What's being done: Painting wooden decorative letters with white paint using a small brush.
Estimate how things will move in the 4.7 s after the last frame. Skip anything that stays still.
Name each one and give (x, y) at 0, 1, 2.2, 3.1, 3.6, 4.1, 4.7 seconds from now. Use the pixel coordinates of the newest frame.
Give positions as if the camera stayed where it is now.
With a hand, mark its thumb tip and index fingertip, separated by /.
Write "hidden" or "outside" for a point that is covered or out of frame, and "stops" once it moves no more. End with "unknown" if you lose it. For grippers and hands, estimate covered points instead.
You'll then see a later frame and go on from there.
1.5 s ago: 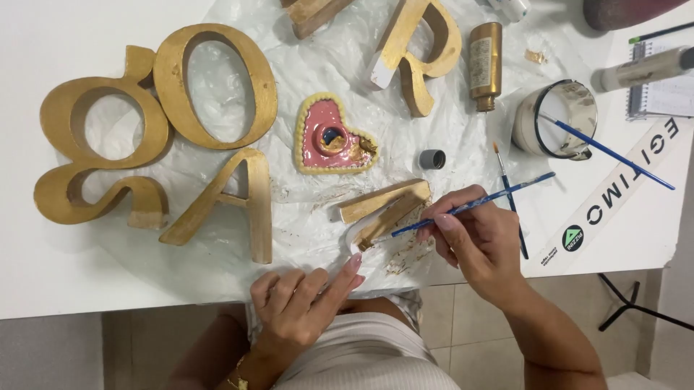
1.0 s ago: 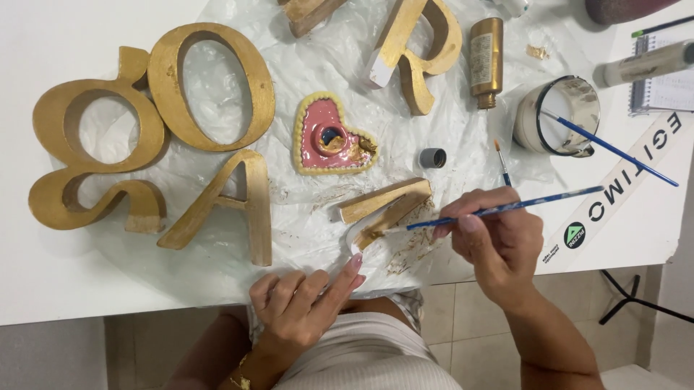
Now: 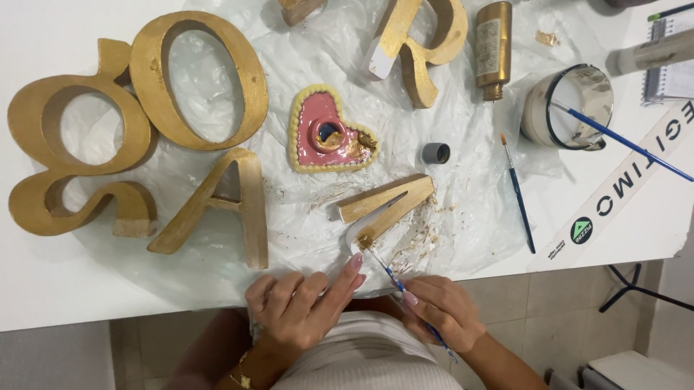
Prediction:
long blue paintbrush with paint-speckled handle: (414, 302) (430, 298) (430, 308) (423, 316) (434, 315) (437, 312) (450, 313)
right hand: (406, 304)/(411, 293) (434, 304)/(427, 295) (421, 304)/(407, 278) (407, 303)/(391, 283) (422, 302)/(401, 286) (424, 299)/(407, 285) (436, 297)/(417, 281)

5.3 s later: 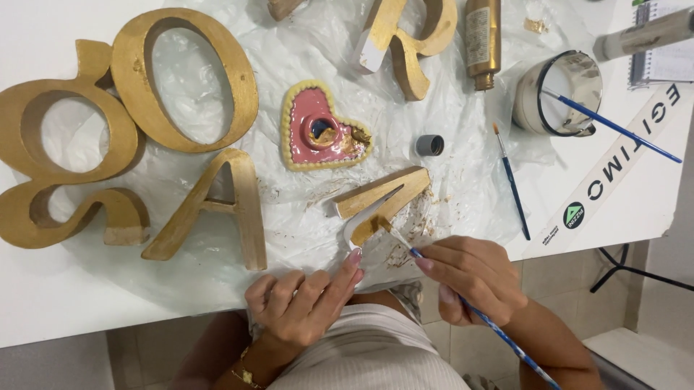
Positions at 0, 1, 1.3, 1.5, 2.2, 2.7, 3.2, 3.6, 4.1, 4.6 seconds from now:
long blue paintbrush with paint-speckled handle: (464, 302) (485, 297) (487, 294) (488, 292) (450, 318) (453, 313) (450, 305) (461, 310) (466, 302) (468, 294)
right hand: (444, 279)/(424, 261) (458, 268)/(436, 257) (463, 268)/(442, 253) (463, 262)/(442, 250) (432, 291)/(409, 283) (427, 283)/(402, 277) (430, 277)/(406, 265) (440, 284)/(418, 275) (441, 273)/(419, 260) (443, 265)/(420, 248)

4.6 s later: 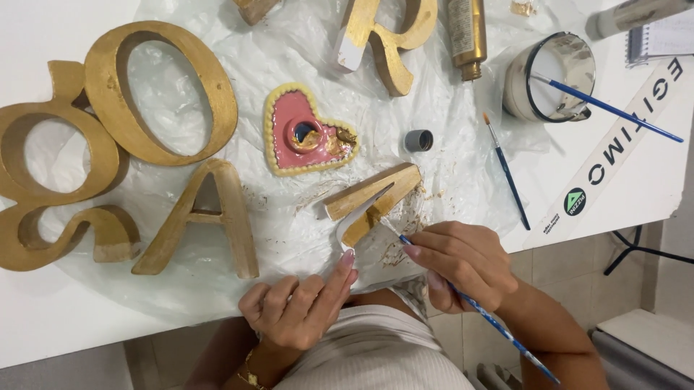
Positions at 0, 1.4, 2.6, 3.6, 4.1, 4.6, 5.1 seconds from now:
long blue paintbrush with paint-speckled handle: (460, 294) (473, 213) (475, 276) (460, 287) (465, 299) (465, 312) (454, 320)
right hand: (434, 266)/(411, 249) (449, 218)/(435, 206) (448, 259)/(447, 249) (446, 270)/(432, 250) (445, 282)/(427, 262) (440, 277)/(434, 285) (430, 281)/(418, 289)

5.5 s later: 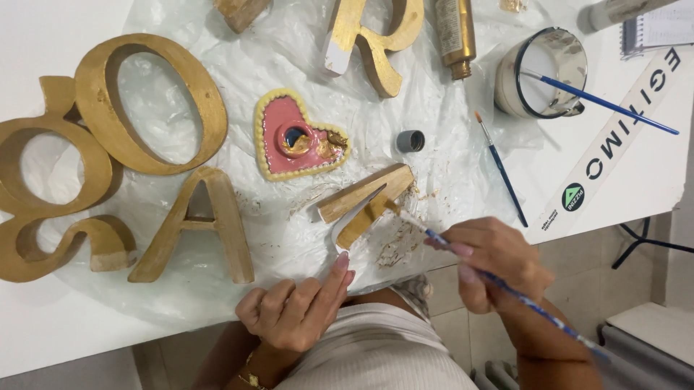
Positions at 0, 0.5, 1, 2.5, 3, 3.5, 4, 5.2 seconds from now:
long blue paintbrush with paint-speckled handle: (490, 278) (434, 176) (401, 190) (469, 260) (484, 257) (498, 268) (492, 246) (484, 267)
right hand: (464, 258)/(451, 255) (394, 166)/(391, 161) (361, 176)/(360, 176) (452, 237)/(436, 226) (463, 237)/(448, 224) (471, 236)/(456, 232) (469, 222)/(453, 211) (460, 241)/(444, 228)

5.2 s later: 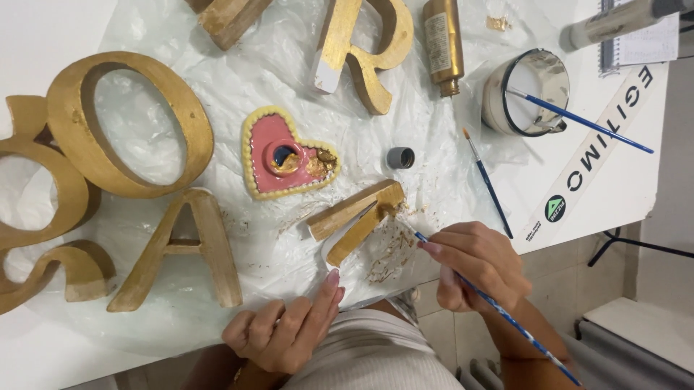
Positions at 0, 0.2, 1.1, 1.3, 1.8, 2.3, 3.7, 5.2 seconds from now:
long blue paintbrush with paint-speckled handle: (474, 289) (473, 288) (475, 272) (529, 253) (479, 171) (491, 167) (493, 283) (467, 293)
right hand: (450, 263)/(434, 249) (443, 263)/(429, 245) (448, 250)/(433, 231) (489, 229)/(475, 232) (442, 180)/(427, 182) (449, 177)/(432, 177) (466, 251)/(453, 246) (447, 269)/(432, 253)

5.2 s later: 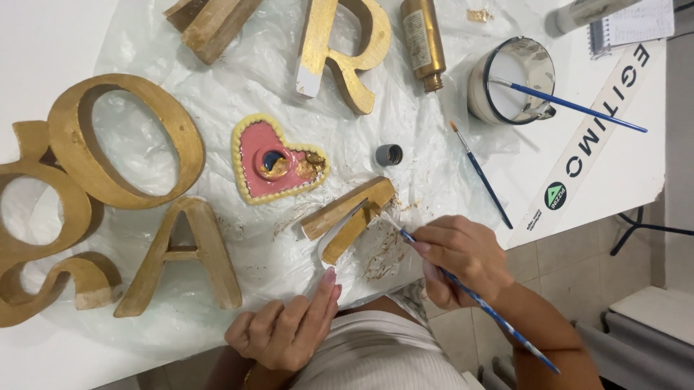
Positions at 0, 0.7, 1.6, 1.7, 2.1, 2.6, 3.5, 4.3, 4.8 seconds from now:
long blue paintbrush with paint-speckled handle: (458, 283) (454, 281) (456, 267) (471, 285) (476, 286) (467, 266) (370, 304) (376, 307) (390, 298)
right hand: (438, 261)/(422, 245) (434, 251)/(416, 247) (429, 234)/(419, 233) (446, 256)/(433, 251) (452, 264)/(432, 246) (442, 232)/(431, 233) (368, 304)/(354, 287) (357, 315)/(354, 276) (367, 273)/(367, 269)

